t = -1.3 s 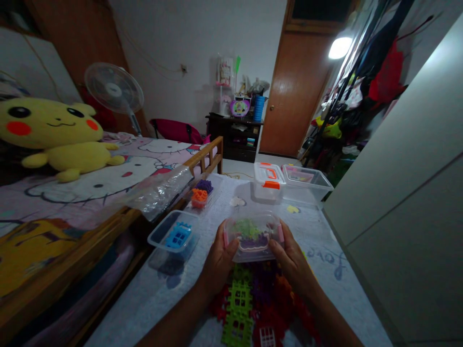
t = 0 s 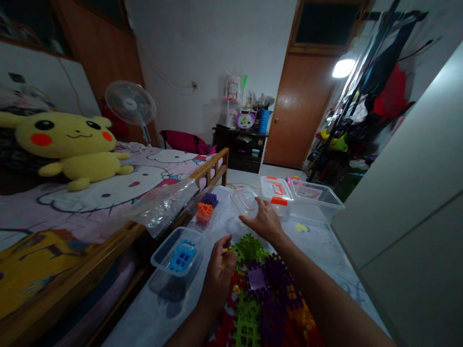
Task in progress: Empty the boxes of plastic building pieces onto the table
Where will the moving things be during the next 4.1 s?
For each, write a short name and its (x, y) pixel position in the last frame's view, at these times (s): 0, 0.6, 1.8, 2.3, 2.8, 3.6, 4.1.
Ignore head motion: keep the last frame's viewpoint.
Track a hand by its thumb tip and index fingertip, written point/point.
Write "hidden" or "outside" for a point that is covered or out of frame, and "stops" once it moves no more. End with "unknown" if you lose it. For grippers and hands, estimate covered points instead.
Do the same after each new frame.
small clear lidded box with pink handle: (245, 202) (244, 204) (250, 194) stops
left hand: (232, 251)/(231, 238) (238, 257)/(237, 243) (242, 263)/(241, 248) stops
right hand: (242, 216)/(255, 199) (244, 213)/(243, 208) (260, 211)/(257, 209) (265, 216)/(261, 207) (259, 217)/(262, 211) (245, 206)/(241, 199) (225, 209)/(217, 198)

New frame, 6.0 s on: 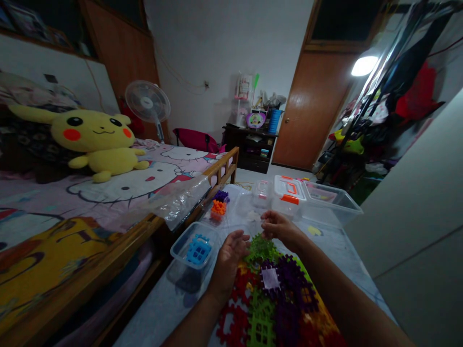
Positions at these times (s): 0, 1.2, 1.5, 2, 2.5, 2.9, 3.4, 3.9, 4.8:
shallow clear plastic tray: (225, 208) (228, 201) (261, 194) (312, 232) (300, 246) (320, 248) (330, 242) (341, 241) (297, 225)
stack of purple building pieces: (222, 197) (228, 189) (258, 182) (304, 222) (292, 249) (297, 256) (288, 264) (272, 294) (272, 294)
stack of orange building pieces: (218, 209) (227, 204) (262, 205) (307, 247) (307, 259) (312, 268) (307, 272) (317, 294) (317, 294)
left hand: (244, 241)/(242, 235) (250, 253)/(244, 236) (251, 254)/(244, 236) (254, 255)/(246, 237) (256, 258)/(247, 238) (255, 260)/(247, 236) (251, 261)/(245, 235) (250, 260)/(241, 233) (246, 245)/(237, 226)
right hand: (261, 223)/(264, 219) (227, 200)/(231, 198) (273, 205)/(271, 203) (322, 242)/(328, 245) (323, 265)/(325, 276) (332, 273)/(340, 289) (337, 272)/(345, 289) (344, 264)/(352, 279) (317, 245)/(325, 253)

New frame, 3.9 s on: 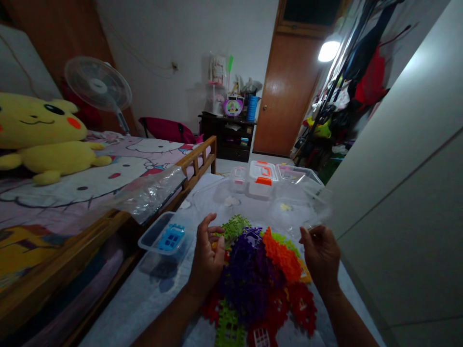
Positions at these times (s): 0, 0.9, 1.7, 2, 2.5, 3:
shallow clear plastic tray: (298, 208) (260, 199) (236, 221) (236, 221) (231, 214) (230, 214)
orange frame building piece: hidden (360, 301) (360, 301) (360, 301) (350, 286) (310, 276)
left hand: (223, 238)/(213, 216) (218, 225)/(210, 210) (220, 226)/(217, 212) (223, 230)/(222, 213) (219, 227)/(217, 214) (219, 227)/(217, 216)
right hand: (303, 228)/(308, 239) (280, 215)/(287, 222) (251, 224)/(257, 232) (252, 227)/(262, 233) (331, 257)/(334, 251) (302, 272)/(307, 258)

